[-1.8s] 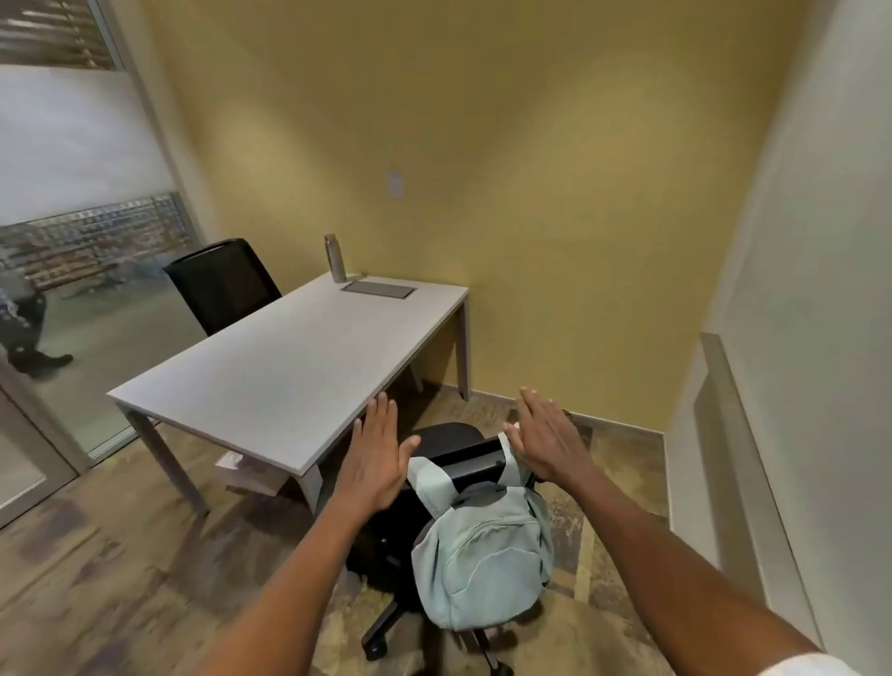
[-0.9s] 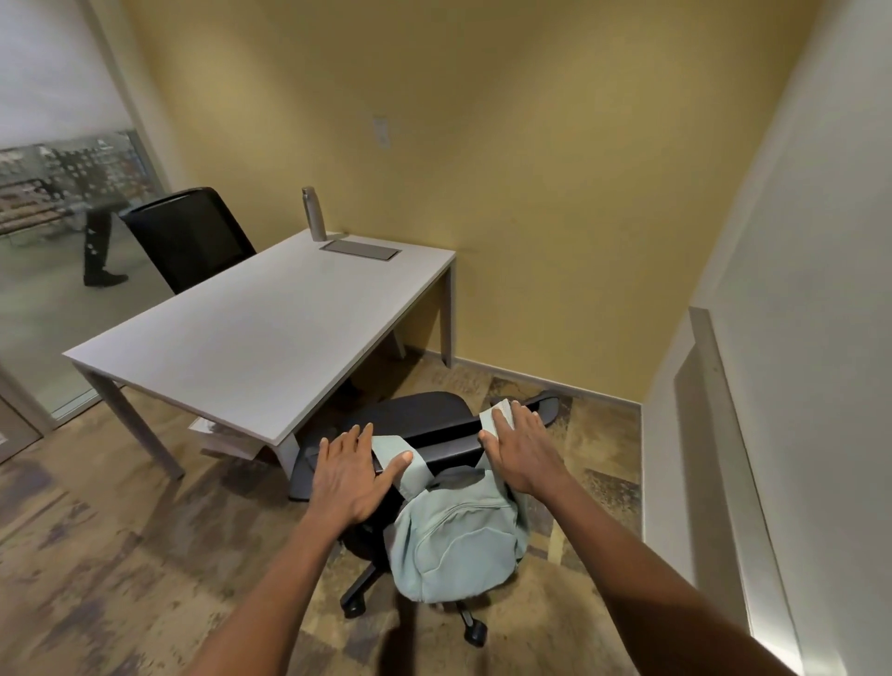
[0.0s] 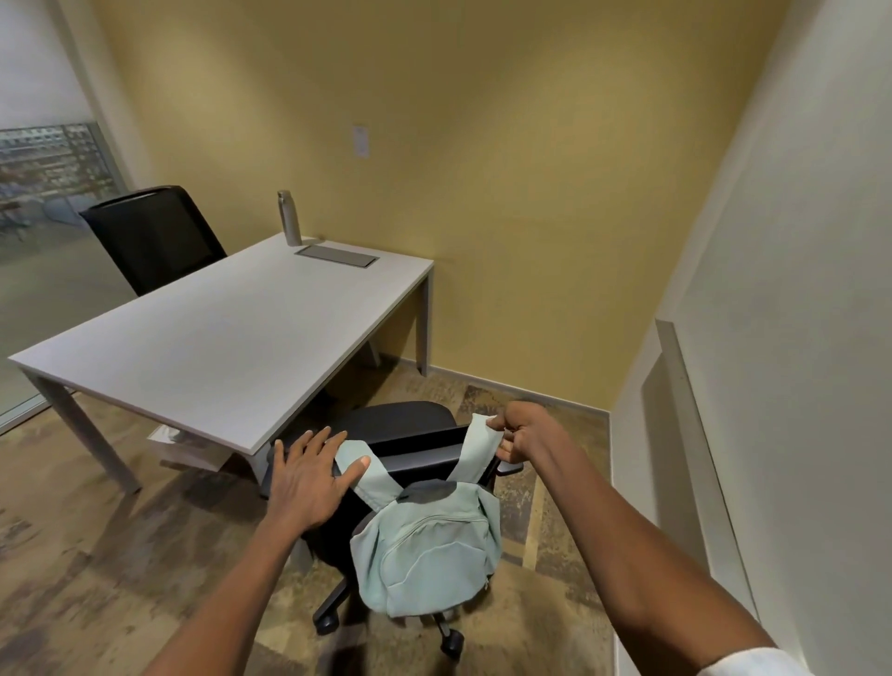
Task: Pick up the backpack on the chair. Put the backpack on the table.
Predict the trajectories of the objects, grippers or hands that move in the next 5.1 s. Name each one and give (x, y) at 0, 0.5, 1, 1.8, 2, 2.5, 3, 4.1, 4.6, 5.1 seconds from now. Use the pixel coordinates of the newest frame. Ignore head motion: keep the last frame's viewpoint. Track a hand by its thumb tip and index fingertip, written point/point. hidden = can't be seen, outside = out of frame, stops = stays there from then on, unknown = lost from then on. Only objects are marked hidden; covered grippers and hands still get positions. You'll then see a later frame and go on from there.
light green backpack with black base: (429, 549) (440, 545) (438, 565) (412, 612) (403, 611) (386, 640) (419, 673) (541, 541) (652, 445) (653, 337)
left hand: (362, 455)/(344, 431) (364, 457)/(344, 437) (374, 455)/(351, 431) (326, 509)/(327, 536) (311, 516)/(309, 549) (306, 550)/(303, 592) (327, 557)/(325, 597) (537, 435)/(469, 383) (641, 344)/(631, 357) (643, 243)/(639, 257)
right hand: (489, 432)/(490, 428) (521, 419)/(506, 418) (523, 439)/(506, 423) (453, 465)/(432, 449) (461, 454)/(436, 439) (462, 437)/(448, 450) (397, 619)/(373, 535) (594, 441)/(559, 440) (674, 343)/(664, 339) (676, 248)/(658, 243)

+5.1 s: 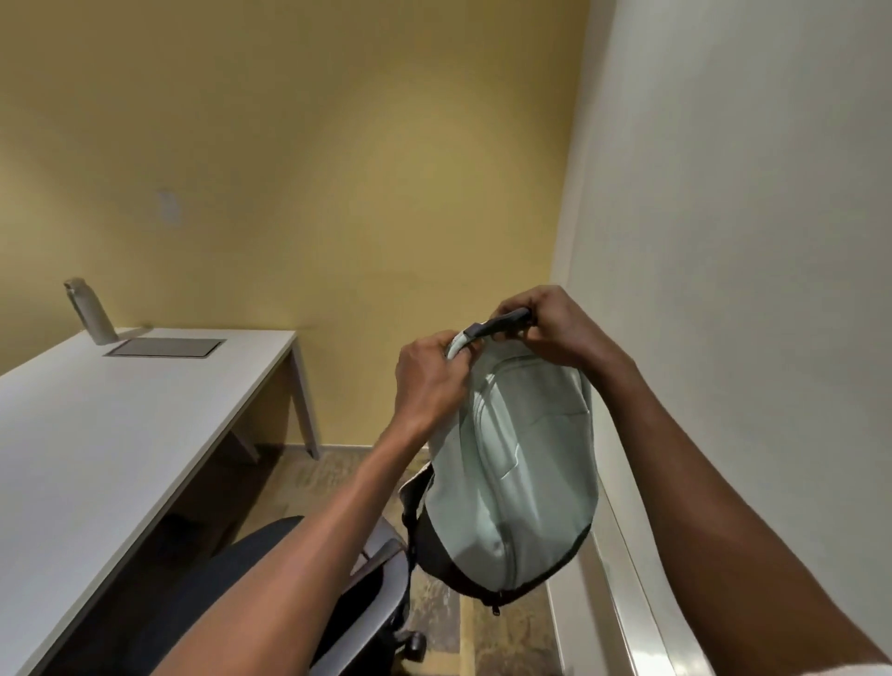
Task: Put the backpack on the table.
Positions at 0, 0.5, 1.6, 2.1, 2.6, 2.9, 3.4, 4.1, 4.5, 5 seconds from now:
light green backpack with black base: (513, 467) (434, 368) (347, 287) (306, 276) (253, 268) (230, 273) (231, 296) (241, 295) stops
left hand: (472, 340)/(472, 359) (412, 270)/(411, 279) (317, 222)/(318, 223) (273, 219)/(277, 221) (219, 211)/(217, 213) (190, 229)/(161, 239) (194, 276)/(178, 294) (226, 294)/(213, 307) (230, 284)/(221, 299) (223, 283)/(200, 278)
right hand: (517, 335)/(492, 333) (435, 276)/(430, 265) (344, 226)/(343, 226) (299, 231)/(301, 228) (238, 219)/(249, 223) (207, 219)/(221, 218) (223, 244)/(231, 249) (238, 288)/(225, 282) (249, 280)/(242, 272) (235, 272)/(232, 259)

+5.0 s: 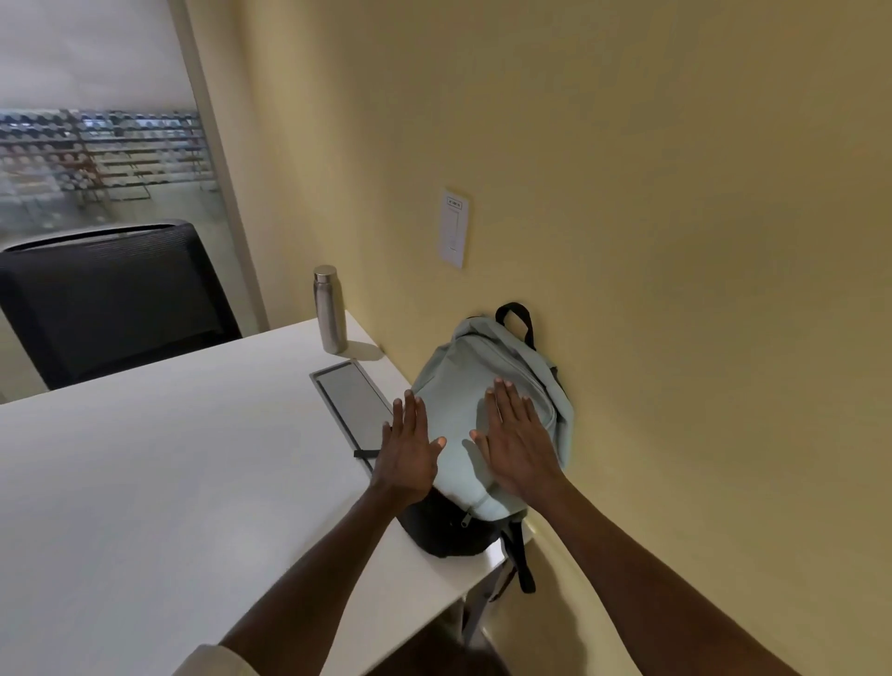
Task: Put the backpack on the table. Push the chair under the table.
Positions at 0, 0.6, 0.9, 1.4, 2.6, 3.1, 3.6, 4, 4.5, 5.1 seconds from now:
left hand: (442, 434)/(416, 396) (401, 531)/(363, 478) (413, 621)/(367, 554) outside unknown
right hand: (475, 428)/(492, 388) (502, 507)/(521, 448) (526, 581)/(543, 503) outside/(602, 653) outside unknown

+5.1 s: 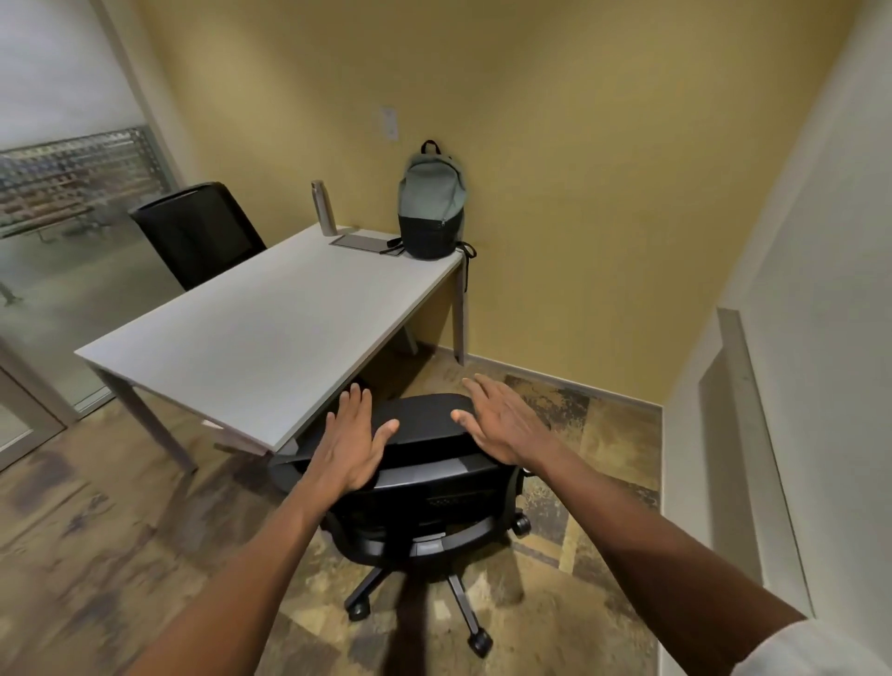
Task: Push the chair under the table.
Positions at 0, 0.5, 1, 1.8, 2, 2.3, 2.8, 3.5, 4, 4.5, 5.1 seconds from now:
left hand: (392, 421)/(363, 390) (381, 489)/(362, 435) (377, 473)/(361, 427) (445, 367)/(410, 351) (456, 344)/(420, 336) (466, 316)/(426, 314) (485, 282)/(444, 291) (489, 263)/(449, 278) (478, 256)/(443, 272) (467, 251)/(433, 268) (453, 246)/(420, 263)
right hand: (456, 411)/(468, 379) (433, 472)/(457, 424) (434, 457)/(456, 418) (478, 352)/(479, 331) (486, 329)/(483, 310) (489, 304)/(483, 289) (496, 272)/(487, 263) (492, 257)/(480, 251) (482, 251)/(469, 246) (471, 244)/(459, 240) (458, 239)/(447, 236)

